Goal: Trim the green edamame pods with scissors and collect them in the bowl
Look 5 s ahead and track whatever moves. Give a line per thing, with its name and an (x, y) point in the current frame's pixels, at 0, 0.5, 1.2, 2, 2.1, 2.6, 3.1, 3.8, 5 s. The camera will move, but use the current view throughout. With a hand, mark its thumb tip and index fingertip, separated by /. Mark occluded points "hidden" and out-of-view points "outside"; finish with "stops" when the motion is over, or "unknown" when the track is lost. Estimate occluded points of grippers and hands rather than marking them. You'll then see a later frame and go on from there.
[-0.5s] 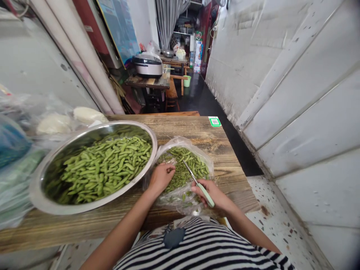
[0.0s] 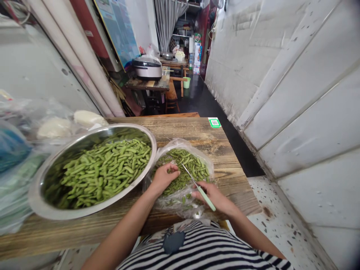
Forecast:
left hand: (180, 172)/(178, 170) (177, 171)/(175, 169) (178, 175)/(177, 175) (175, 174)/(172, 177) (176, 175)/(172, 178) unknown
right hand: (191, 195)/(193, 192) (190, 196)/(191, 188) (188, 193)/(190, 191) (186, 200)/(189, 198) (187, 200)/(191, 199) (196, 191)/(199, 192) (199, 192)/(202, 194) (199, 191)/(201, 192) (192, 190)/(194, 186)

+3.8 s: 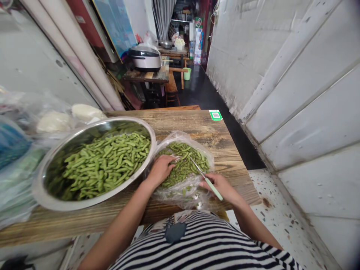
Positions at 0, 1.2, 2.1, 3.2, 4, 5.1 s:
scissors with pale green handles: (205, 178) (200, 176) (198, 182) (198, 178) (199, 180) (196, 182)
left hand: (174, 165)/(177, 161) (178, 166)/(180, 165) (182, 169)/(182, 169) (170, 163)/(168, 164) (180, 168)/(179, 166) (181, 167)/(178, 167)
right hand: (199, 184)/(201, 185) (192, 183)/(194, 179) (190, 190)/(194, 190) (190, 183)/(192, 184) (193, 186)/(195, 186) (189, 187)/(191, 189)

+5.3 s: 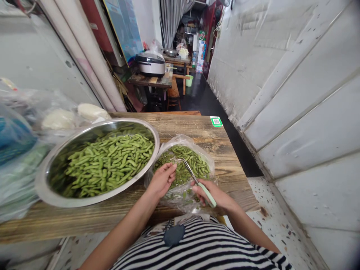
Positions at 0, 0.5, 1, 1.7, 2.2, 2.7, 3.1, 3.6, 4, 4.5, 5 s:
green edamame pod: (174, 166) (178, 167) (99, 151) hidden hidden hidden hidden hidden hidden hidden hidden
left hand: (179, 166)/(175, 166) (181, 166)/(175, 170) (120, 147)/(114, 145) (176, 165)/(177, 166) (183, 168)/(179, 165) (182, 170)/(178, 169) (182, 170)/(178, 171) (182, 169)/(178, 168) (181, 166)/(175, 170) (173, 165)/(171, 163) (182, 168)/(182, 170)
right hand: (192, 188)/(191, 188) (190, 190)/(190, 191) (193, 188)/(194, 189) (196, 186)/(196, 186) (192, 188)/(194, 182) (191, 188)/(195, 177) (190, 190)/(195, 178) (190, 189)/(194, 187) (189, 191)/(189, 189) (192, 185)/(194, 184) (192, 190)/(196, 189)

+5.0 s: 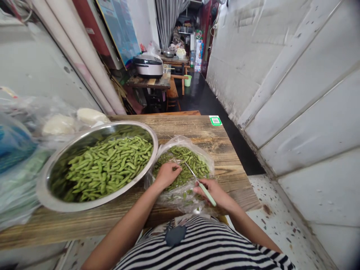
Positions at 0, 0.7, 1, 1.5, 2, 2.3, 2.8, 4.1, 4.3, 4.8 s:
green edamame pod: (177, 168) (178, 170) (178, 166) (179, 168) (122, 159) hidden hidden hidden hidden hidden
left hand: (181, 169)/(182, 171) (182, 171)/(181, 176) (178, 167)/(179, 166) (179, 167)/(178, 169) (136, 153)/(132, 149) (165, 169)/(169, 166) (170, 171)/(170, 173) (178, 167)/(173, 170) (180, 168)/(174, 172) (142, 158)/(134, 148)
right hand: (192, 190)/(196, 190) (191, 192)/(196, 194) (192, 189)/(191, 189) (192, 189)/(191, 191) (192, 189)/(193, 189) (193, 188)/(194, 189) (192, 189)/(194, 190) (190, 190)/(188, 188) (188, 191)/(187, 191) (193, 184)/(194, 186)

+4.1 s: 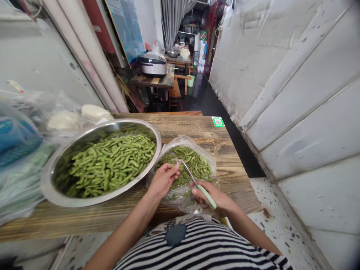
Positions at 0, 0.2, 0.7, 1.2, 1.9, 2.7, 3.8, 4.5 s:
scissors with pale green handles: (197, 185) (196, 186) (202, 180) (204, 182) (199, 184) (199, 184) (205, 181) (201, 181)
left hand: (181, 167)/(175, 169) (183, 168)/(177, 172) (146, 157)/(138, 146) (184, 170)/(185, 170) (184, 168)/(181, 166) (179, 166)/(176, 165) (184, 161)/(184, 160) (185, 167)/(185, 166)
right hand: (192, 190)/(190, 189) (190, 191)/(188, 191) (195, 185)/(196, 186) (198, 187)/(199, 187) (193, 191)/(194, 188) (193, 186)/(192, 190) (198, 184)/(201, 187) (194, 185)/(196, 188)

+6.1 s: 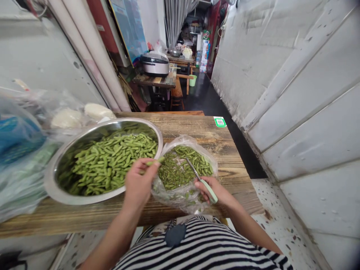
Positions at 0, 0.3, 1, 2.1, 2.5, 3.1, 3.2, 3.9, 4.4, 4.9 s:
left hand: (166, 165)/(163, 165) (148, 153)/(140, 139) (183, 167)/(185, 166) (181, 165)/(178, 165) (185, 166)/(180, 168) (176, 163)/(175, 162) (180, 164)/(180, 163) (188, 166)/(189, 162) (184, 170)/(185, 171) (182, 165)/(178, 166)
right hand: (194, 184)/(196, 187) (201, 180)/(201, 185) (198, 184)/(200, 188) (193, 187)/(192, 189) (192, 187)/(193, 191) (200, 182)/(202, 186) (201, 183)/(203, 187) (199, 186)/(201, 186) (194, 190)/(196, 190) (194, 185)/(196, 190)

